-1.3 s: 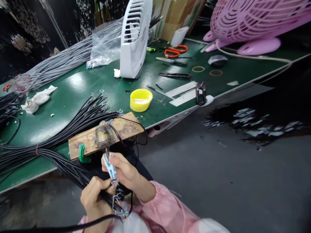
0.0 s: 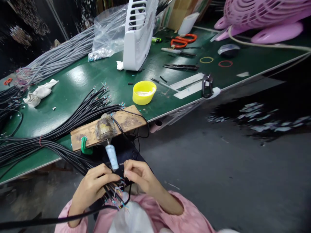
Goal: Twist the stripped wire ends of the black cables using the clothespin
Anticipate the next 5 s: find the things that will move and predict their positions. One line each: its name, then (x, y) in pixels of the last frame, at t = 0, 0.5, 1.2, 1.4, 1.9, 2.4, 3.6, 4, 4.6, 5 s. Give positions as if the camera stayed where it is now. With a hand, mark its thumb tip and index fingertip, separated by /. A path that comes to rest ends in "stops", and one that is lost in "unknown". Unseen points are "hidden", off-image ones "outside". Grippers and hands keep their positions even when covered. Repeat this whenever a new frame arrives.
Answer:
left hand: (113, 182)/(120, 180) (110, 176)/(121, 167) (110, 185)/(116, 184) (109, 183)/(112, 184) (110, 181)/(111, 176) (111, 192)/(114, 199) (111, 189)/(117, 192) unknown
right hand: (121, 170)/(128, 177) (125, 179)/(122, 178) (120, 184)/(112, 182) (115, 181)/(110, 183) (111, 175)/(109, 181) (121, 177)/(115, 181) (121, 186)/(111, 186) (124, 178)/(115, 178) (124, 176)/(118, 182) (104, 148)/(108, 159)

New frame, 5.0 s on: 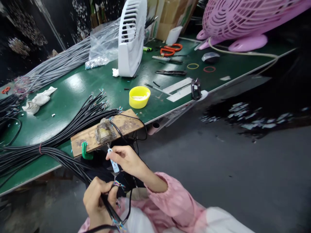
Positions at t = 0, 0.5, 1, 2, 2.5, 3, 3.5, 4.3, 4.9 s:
left hand: (114, 182)/(114, 188) (117, 185)/(116, 190) (119, 188)/(118, 193) (116, 173)/(118, 180) (120, 180)/(120, 181) (116, 177)/(120, 176) (116, 178)/(117, 180) (120, 191)/(122, 187) (115, 186)/(120, 188)
right hand: (106, 152)/(110, 163) (119, 177)/(116, 183) (125, 178)/(118, 182) (114, 147)/(108, 162) (127, 167)/(131, 179) (122, 171)/(122, 177) (133, 178)/(126, 172) (129, 190)/(119, 188) (121, 180)/(116, 187)

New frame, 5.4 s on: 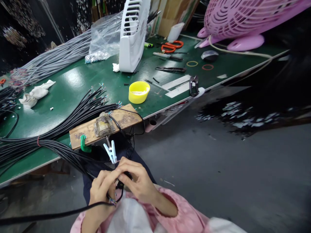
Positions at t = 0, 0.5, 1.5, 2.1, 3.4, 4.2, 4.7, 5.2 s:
left hand: (113, 181)/(119, 171) (115, 190)/(120, 196) (118, 184)/(117, 189) (113, 174)/(112, 180) (116, 170)/(116, 170) (114, 168)/(116, 171) (112, 169)/(115, 172) (110, 171)/(116, 166)
right hand: (118, 172)/(115, 178) (125, 183)/(113, 181) (124, 185)/(113, 187) (116, 147)/(109, 156) (124, 157)/(118, 166) (123, 165)/(118, 166) (118, 168)/(113, 170) (119, 167)/(115, 171)

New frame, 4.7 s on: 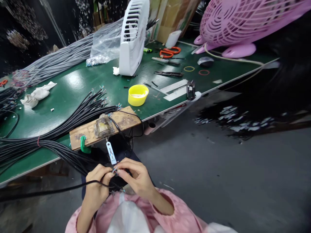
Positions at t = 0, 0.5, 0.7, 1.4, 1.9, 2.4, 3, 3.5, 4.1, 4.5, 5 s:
left hand: (112, 169)/(114, 173) (110, 172)/(116, 167) (108, 173)/(114, 164) (106, 177)/(107, 170) (106, 176)/(106, 171) (106, 175)/(111, 173) (107, 174)/(110, 177) (112, 174)/(115, 177) (113, 174)/(114, 177) (103, 173)/(108, 177) (107, 173)/(111, 174)
right hand: (117, 168)/(113, 171) (118, 168)/(114, 172) (113, 168)/(112, 173) (118, 171)/(110, 170) (119, 174)/(110, 168) (118, 178)/(109, 172) (115, 172)/(112, 176) (114, 170)/(116, 176) (113, 171)/(116, 174) (110, 174)/(103, 171) (113, 168)/(111, 174)

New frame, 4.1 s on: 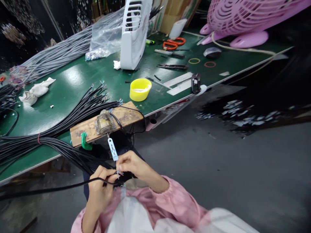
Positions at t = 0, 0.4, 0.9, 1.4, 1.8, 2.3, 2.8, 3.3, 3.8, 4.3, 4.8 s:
left hand: (114, 171)/(116, 174) (105, 170)/(110, 174) (109, 169)/(112, 170) (107, 181)/(117, 186) (108, 182)/(117, 189) (107, 180)/(116, 187) (111, 178)/(115, 181) (110, 178)/(111, 184) (109, 177)/(108, 187) (110, 176)/(110, 184) (114, 175)/(113, 184)
right hand: (115, 167)/(118, 171) (112, 171)/(105, 167) (115, 165)/(113, 171) (123, 162)/(115, 164) (117, 174)/(109, 180) (118, 175)/(110, 178) (116, 172)/(114, 178) (121, 163)/(116, 166) (116, 174)/(109, 178) (116, 174)/(110, 178) (119, 167)/(115, 172)

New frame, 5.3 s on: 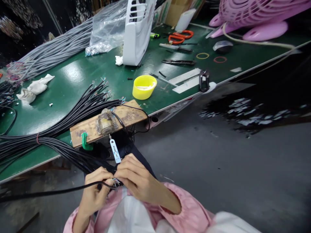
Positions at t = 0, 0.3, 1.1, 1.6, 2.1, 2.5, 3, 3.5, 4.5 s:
left hand: (112, 179)/(115, 183) (112, 179)/(114, 185) (114, 172)/(113, 183) (113, 164)/(119, 171) (115, 166)/(121, 172) (116, 166)/(122, 172) (117, 177)/(123, 177) (102, 167)/(99, 158) (103, 160)/(116, 163)
right hand: (119, 176)/(114, 179) (118, 172)/(115, 178) (120, 154)/(116, 159) (112, 139)/(107, 154) (109, 140)/(107, 155) (121, 136)/(112, 156) (124, 158)/(121, 169) (118, 210)/(111, 199) outside

